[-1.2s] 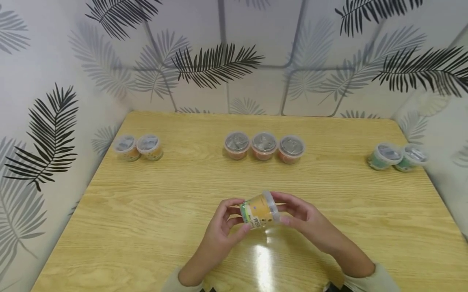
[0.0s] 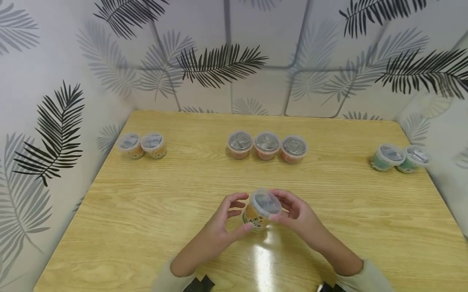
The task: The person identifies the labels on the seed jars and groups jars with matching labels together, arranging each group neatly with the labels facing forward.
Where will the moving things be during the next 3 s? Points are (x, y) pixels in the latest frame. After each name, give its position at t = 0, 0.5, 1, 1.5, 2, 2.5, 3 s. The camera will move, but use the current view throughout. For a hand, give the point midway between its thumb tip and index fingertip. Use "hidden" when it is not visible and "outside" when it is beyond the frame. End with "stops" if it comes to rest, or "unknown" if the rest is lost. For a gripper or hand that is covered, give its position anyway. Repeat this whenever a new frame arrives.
seed jar with orange label: (261, 210) (258, 210) (251, 210) (229, 182) (195, 152) (185, 150) (178, 147)
left hand: (249, 205) (254, 203) (251, 204) (232, 178) (203, 149) (191, 146) (183, 143)
right hand: (267, 200) (263, 202) (256, 203) (272, 187) (299, 150) (291, 148) (291, 149)

